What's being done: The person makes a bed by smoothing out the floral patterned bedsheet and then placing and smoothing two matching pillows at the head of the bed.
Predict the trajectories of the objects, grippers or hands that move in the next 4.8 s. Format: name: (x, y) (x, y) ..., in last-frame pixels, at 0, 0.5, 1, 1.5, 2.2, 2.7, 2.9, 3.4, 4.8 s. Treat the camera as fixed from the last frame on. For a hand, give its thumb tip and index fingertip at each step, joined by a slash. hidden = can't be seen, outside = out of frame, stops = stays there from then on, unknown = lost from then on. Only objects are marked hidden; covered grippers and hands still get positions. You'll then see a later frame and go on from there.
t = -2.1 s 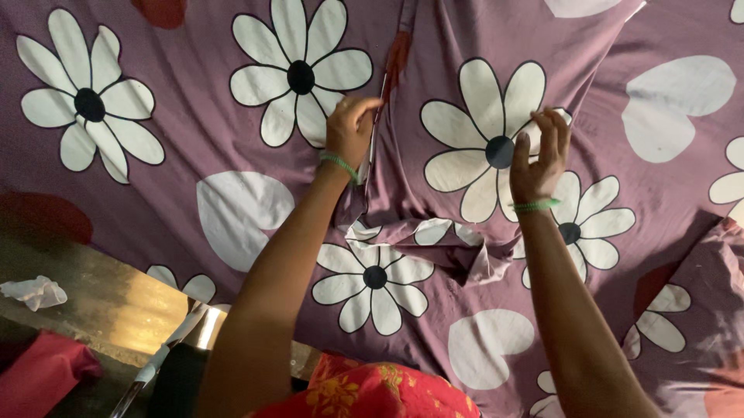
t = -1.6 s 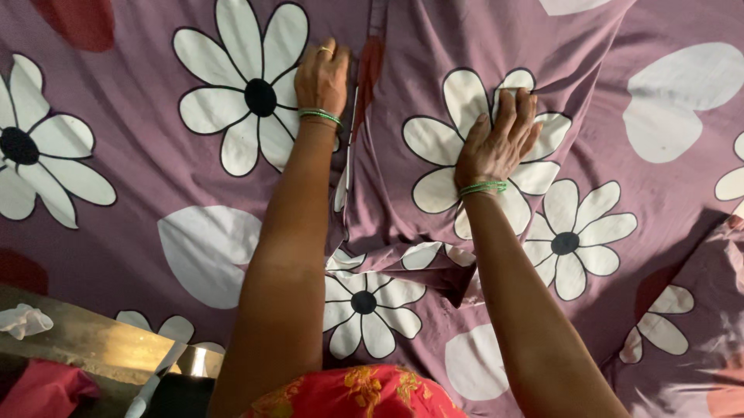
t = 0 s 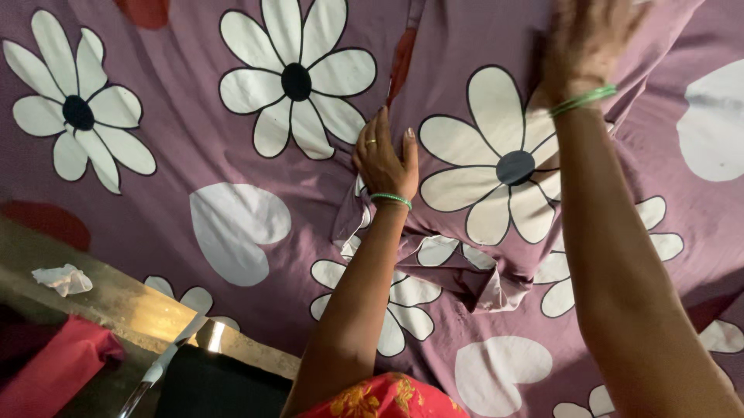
purple floral pillow: (517, 110) (523, 90) (503, 100) (499, 113) (493, 121) (500, 122) (500, 122) (506, 113) (455, 256)
left hand: (408, 132)/(380, 109) (406, 134)/(382, 111) (404, 135)/(382, 112) (391, 132)/(373, 110) (349, 233)/(345, 210) (342, 154)/(328, 114) (384, 116)/(365, 87) (457, 86)/(417, 64) (414, 248)/(383, 205)
right hand: (560, 3)/outside outside outside (649, 101)/(647, 102) (515, 274)/(521, 260) (635, 211)/(637, 200) (614, 173)/(615, 166) (576, 116)/(588, 123) (512, 264)/(518, 256)

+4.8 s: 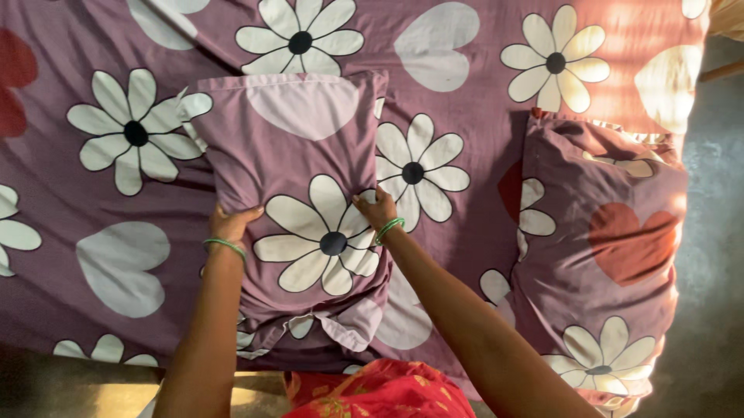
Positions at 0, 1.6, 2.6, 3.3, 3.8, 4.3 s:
purple floral pillow: (302, 207) (646, 75) (544, 71) hidden hidden hidden
purple floral bedsheet: (192, 215) (192, 215) (298, 184) (274, 197) (277, 197) (267, 202)
left hand: (263, 209)/(233, 190) (583, 61)/(600, 24) (288, 222)/(270, 197) (192, 245)/(162, 233) (192, 247)/(164, 235) (173, 251)/(156, 235)
right hand: (356, 200)/(362, 195) (669, 57)/(696, 37) (428, 149)/(435, 124) (344, 123)/(352, 99) (184, 238)/(159, 220) (193, 256)/(181, 237)

